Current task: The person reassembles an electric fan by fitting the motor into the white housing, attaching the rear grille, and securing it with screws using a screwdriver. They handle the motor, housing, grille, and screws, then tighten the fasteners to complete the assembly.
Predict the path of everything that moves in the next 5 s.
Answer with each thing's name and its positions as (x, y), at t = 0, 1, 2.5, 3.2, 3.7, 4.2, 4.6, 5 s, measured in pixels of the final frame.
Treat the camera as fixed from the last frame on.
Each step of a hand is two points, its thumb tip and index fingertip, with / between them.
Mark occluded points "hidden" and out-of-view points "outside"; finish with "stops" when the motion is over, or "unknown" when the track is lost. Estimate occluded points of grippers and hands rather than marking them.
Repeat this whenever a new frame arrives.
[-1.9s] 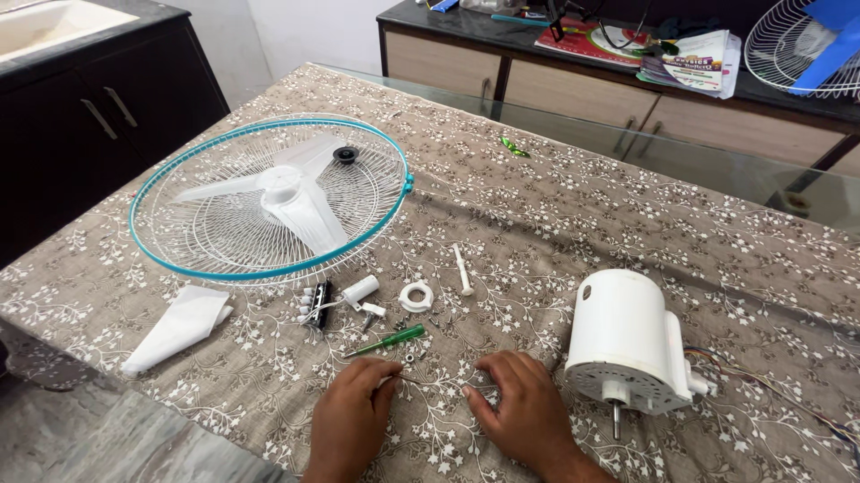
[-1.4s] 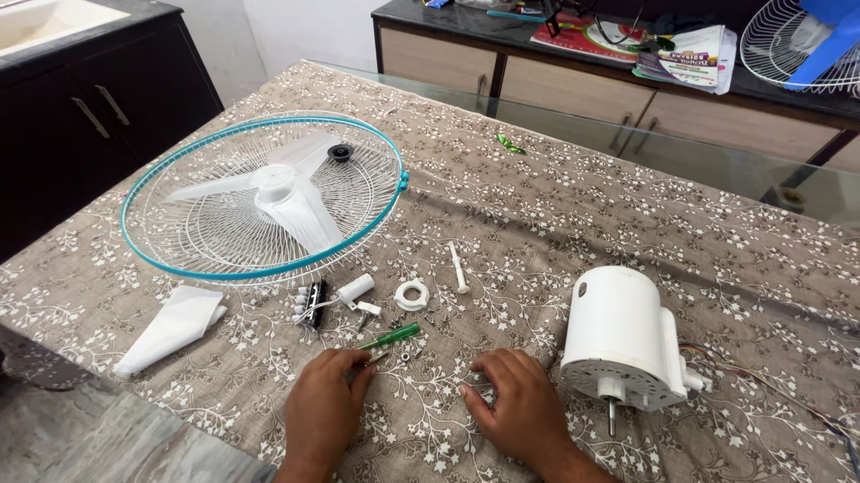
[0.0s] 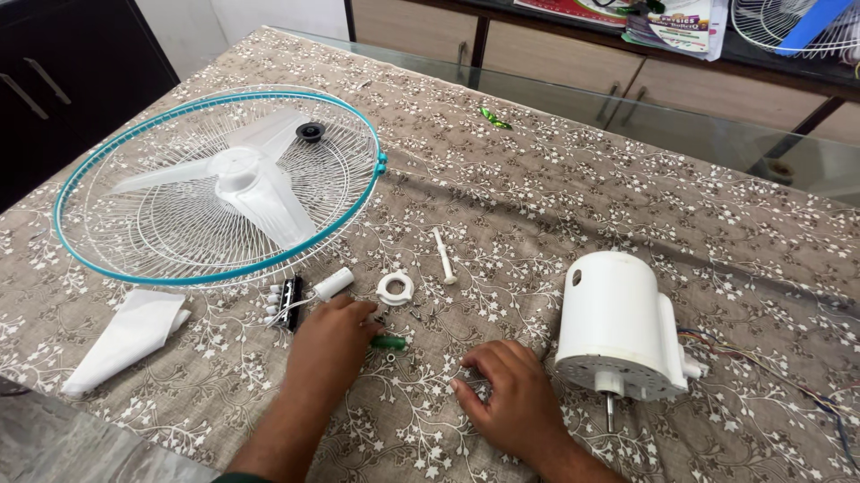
green-handled screwdriver: (380, 342) (380, 342) (380, 342) (380, 342) (380, 342) (380, 342) (347, 353) (353, 357)
short metal pin: hidden hidden hidden hidden (323, 395) (308, 408) stops
left hand: (379, 327)/(374, 314) (393, 319)/(387, 321) (427, 338)/(414, 345) (384, 385)/(372, 367) (353, 375)/(338, 362) (341, 351)/(323, 326) (340, 351)/(324, 342) (343, 352)/(320, 360)
right hand: (458, 385)/(468, 368) (463, 379)/(472, 365) (479, 367)/(479, 363) (476, 371)/(479, 364) (449, 406)/(455, 385) (456, 395)/(462, 384) (474, 397)/(464, 383) (473, 396)/(464, 382)

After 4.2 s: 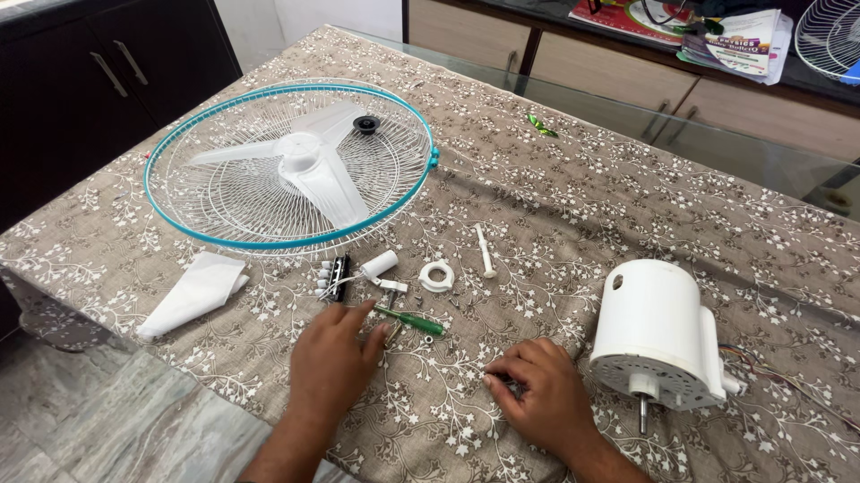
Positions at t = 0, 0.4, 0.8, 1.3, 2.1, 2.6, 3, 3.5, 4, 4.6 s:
green-handled screwdriver: (411, 319) (401, 323) (402, 330) (403, 329) (403, 329) (405, 330) (399, 326) (393, 334) (396, 334) (393, 328)
left hand: (385, 328)/(369, 303) (384, 327)/(369, 318) (386, 328)/(365, 334) (442, 368)/(432, 350) (478, 389)/(472, 380) (397, 346)/(384, 324) (394, 348)/(379, 333) (365, 351)/(348, 314) (353, 339)/(346, 328) (355, 350)/(348, 326)
right hand: (488, 383)/(494, 373) (505, 387)/(496, 373) (504, 386)/(496, 371) (502, 385)/(498, 373) (497, 383)/(501, 375) (489, 388)/(494, 376) (492, 385)/(495, 372) (498, 382)/(498, 372) (508, 372)/(503, 363) (518, 370)/(507, 357)

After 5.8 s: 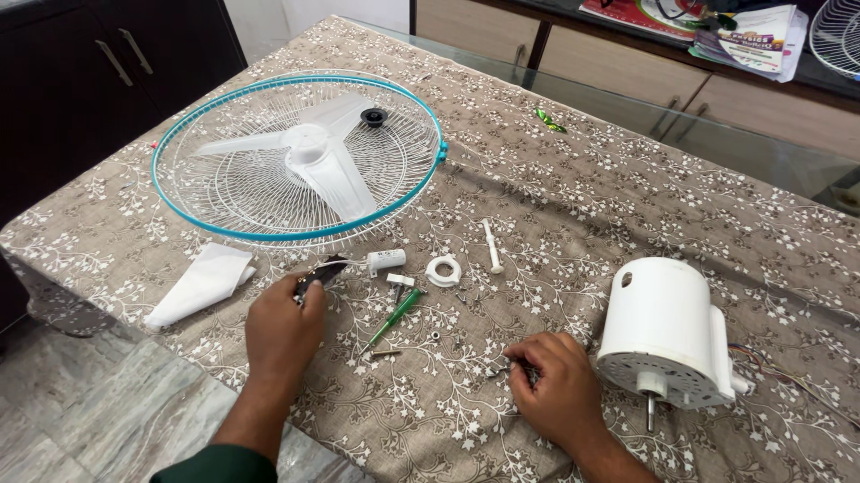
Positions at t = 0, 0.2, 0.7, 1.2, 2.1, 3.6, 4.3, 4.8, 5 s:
black switch block with wired white capacitor: (320, 276) (321, 288) (382, 313) (373, 314) stops
small metal screw: hidden hidden hidden hidden hidden (496, 368) (539, 425) outside outside
left hand: (318, 283)/(309, 275) (317, 299)/(310, 297) (378, 330)/(368, 297) (397, 337)/(367, 290) (595, 441)/(567, 358) (500, 379)/(491, 359) (552, 436)/(552, 434) outside outside
right hand: (520, 367)/(515, 357) (519, 369)/(514, 357) (521, 368)/(515, 356) (526, 402)/(520, 360) outside/(787, 461) outside/(774, 452) outside/(748, 477) outside outside

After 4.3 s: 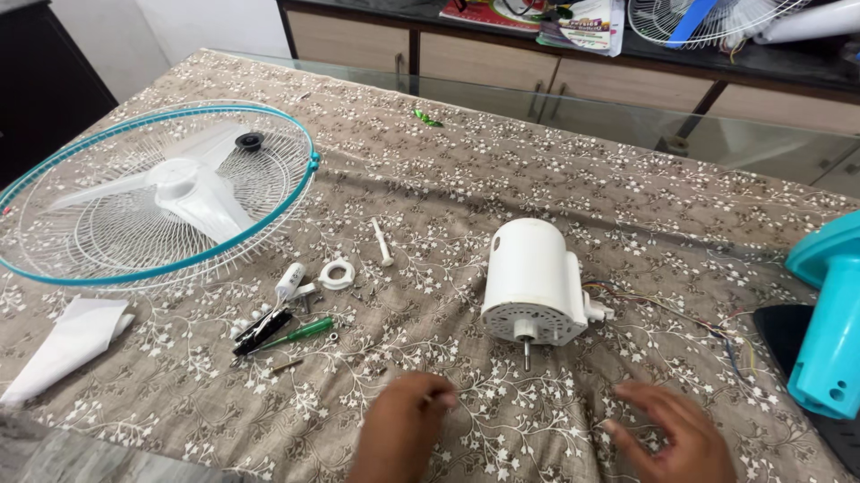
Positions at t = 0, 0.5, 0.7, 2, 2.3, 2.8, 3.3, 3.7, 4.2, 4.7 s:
white fan motor housing: (533, 283) (533, 283) (533, 283) (572, 317) (575, 324) (569, 329) stops
small metal screw: (437, 397) (530, 436) (545, 432) hidden hidden (632, 376) (579, 353) (578, 359) (575, 360) hidden
left hand: (448, 403)/(451, 402) (529, 435)/(521, 447) (532, 432)/(520, 436) (617, 290)/(599, 288) (609, 298)/(587, 290) (610, 315)/(584, 304) (611, 317)/(584, 306) (612, 320)/(592, 309) (614, 324)/(592, 310) (607, 324)/(592, 313)
right hand: (610, 428)/(622, 393) (536, 452)/(536, 435) (554, 438)/(555, 433) (589, 405)/(595, 388) (587, 407)/(585, 400) (644, 387)/(649, 379) (591, 368)/(592, 352) (586, 370)/(591, 357) (583, 370)/(588, 357) (590, 373)/(587, 359)

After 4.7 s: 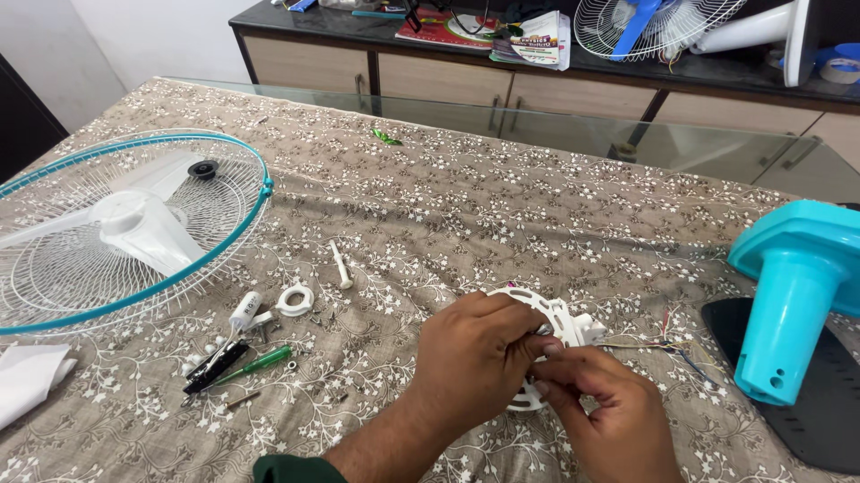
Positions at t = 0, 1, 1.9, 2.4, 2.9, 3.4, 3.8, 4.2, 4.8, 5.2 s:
right hand: (545, 387)/(541, 373) (550, 391)/(539, 374) (526, 410)/(549, 362) (533, 396)/(545, 368) (539, 383)/(538, 373) (544, 381)/(547, 373) (545, 386)/(544, 366) (545, 383)/(542, 367) (539, 388)/(543, 375) (535, 384)/(543, 371)

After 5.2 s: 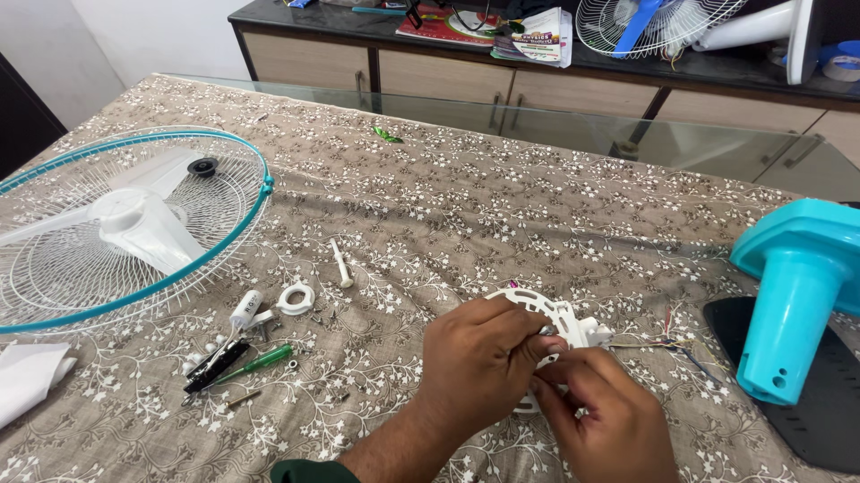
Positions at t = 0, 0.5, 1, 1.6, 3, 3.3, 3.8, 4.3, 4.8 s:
green-handled screwdriver: (255, 362) (255, 362) (255, 362) (255, 362) (255, 362) (274, 350) (297, 335) (381, 389) (501, 466)
white fan motor housing: (524, 346) (524, 347) (522, 348) (517, 345) (506, 339) (501, 338) (498, 337) (503, 341) (511, 339)
left hand: (563, 335)/(541, 333) (562, 337)/(542, 331) (559, 333)/(539, 329) (557, 334)/(544, 309) (450, 310)/(447, 302) (285, 352)/(283, 328) (303, 340)/(305, 328) outside/(564, 477) (526, 349)/(536, 270)
right hand: (540, 384)/(547, 371) (540, 387)/(546, 370) (537, 381)/(549, 356) (530, 347)/(517, 327) (536, 326)/(535, 315) stops

